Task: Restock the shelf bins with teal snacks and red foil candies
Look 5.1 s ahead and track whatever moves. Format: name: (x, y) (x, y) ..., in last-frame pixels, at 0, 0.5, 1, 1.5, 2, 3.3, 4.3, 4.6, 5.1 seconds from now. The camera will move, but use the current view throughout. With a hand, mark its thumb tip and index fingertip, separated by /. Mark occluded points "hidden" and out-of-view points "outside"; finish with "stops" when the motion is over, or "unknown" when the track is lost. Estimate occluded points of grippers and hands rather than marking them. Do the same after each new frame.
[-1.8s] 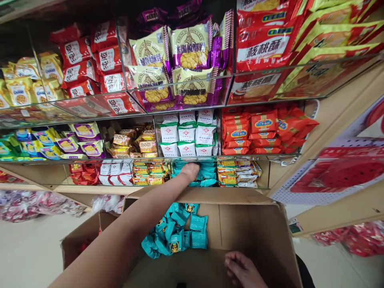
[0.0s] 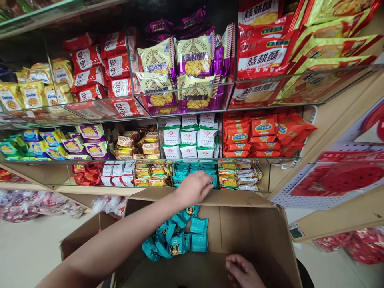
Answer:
teal snack packet: hidden hidden (177, 233) (207, 247) (204, 245) (197, 242) (196, 180) stops
left hand: (211, 192)/(214, 186) (182, 259)/(189, 251) (182, 238)/(183, 242) (200, 236)/(199, 238) (198, 233)/(201, 232) (194, 231)/(204, 213) (191, 181)/(194, 176) (188, 179)/(193, 176) (196, 177)/(197, 175)
right hand: (225, 261)/(226, 265) (225, 264)/(227, 266) (222, 258)/(225, 264) (215, 242)/(210, 241) (212, 258)/(210, 246) (219, 268)/(217, 255) (232, 267)/(230, 267) stops

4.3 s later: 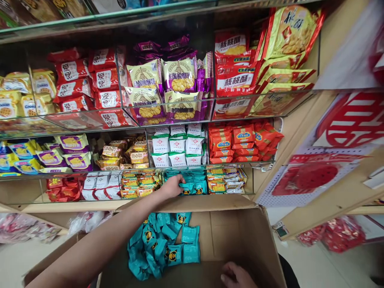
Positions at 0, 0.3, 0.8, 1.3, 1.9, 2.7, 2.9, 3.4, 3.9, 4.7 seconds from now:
teal snack packet: hidden hidden hidden hidden hidden hidden hidden hidden (173, 232) (202, 271)
left hand: (181, 190)/(184, 184) (178, 187)/(183, 184) (186, 184)/(187, 183) (197, 187)/(199, 180) (201, 183)/(204, 178) (201, 188)/(204, 180) (201, 185)/(204, 181) (201, 252)/(213, 245) (171, 248)/(176, 242) (202, 284)/(205, 248)
right hand: (224, 275)/(222, 276) (224, 274)/(222, 274) (225, 273)/(223, 274) (225, 272)/(222, 270) (225, 273)/(222, 269) (224, 274)/(221, 272) (224, 276)/(221, 272) (224, 276)/(222, 275) (224, 275)/(223, 277) (205, 269)/(200, 259)

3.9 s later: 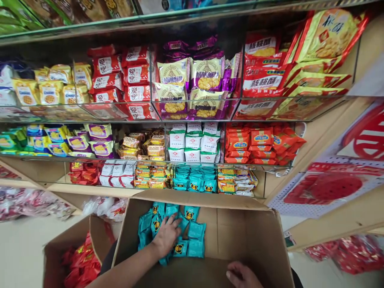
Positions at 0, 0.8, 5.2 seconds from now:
teal snack packet: (181, 223) (212, 260) hidden
left hand: (178, 238)/(183, 233) (213, 271)/(215, 240) unknown
right hand: (228, 270)/(227, 272) (215, 259)/(210, 249) unknown

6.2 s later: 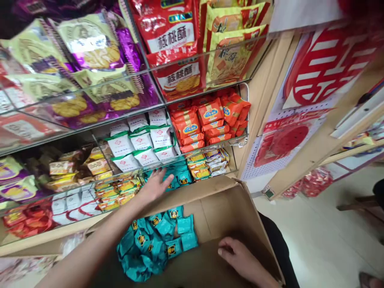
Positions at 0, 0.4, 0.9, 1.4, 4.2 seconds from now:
teal snack packet: (173, 249) (171, 251) (168, 253) (201, 246) hidden
right hand: (220, 250)/(219, 252) (221, 255)/(222, 259) (222, 258)/(224, 260) (203, 248)/(200, 246) (213, 255)/(213, 259)

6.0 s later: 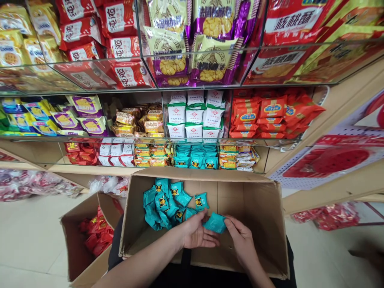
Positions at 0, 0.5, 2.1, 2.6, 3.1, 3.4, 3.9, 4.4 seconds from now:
teal snack packet: (200, 201) (200, 201) (200, 201) (200, 201) (200, 201) (200, 201) (199, 202) (223, 215)
left hand: (209, 208)/(218, 223) (218, 219)/(216, 204) unknown
right hand: (226, 221)/(221, 218) (223, 225)/(221, 217) (225, 221)/(225, 226) (225, 221)/(223, 226) (226, 222)/(226, 227) (224, 225)/(225, 229) (228, 224)/(228, 229) (229, 208)/(225, 213)

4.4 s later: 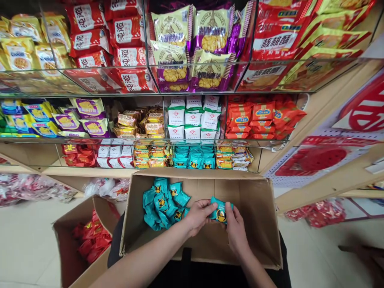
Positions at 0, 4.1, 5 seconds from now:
left hand: (220, 206)/(220, 207) (207, 150)/(201, 143) (197, 219)/(200, 213)
right hand: (226, 204)/(222, 210) (218, 222)/(217, 225) (218, 221)/(217, 224)

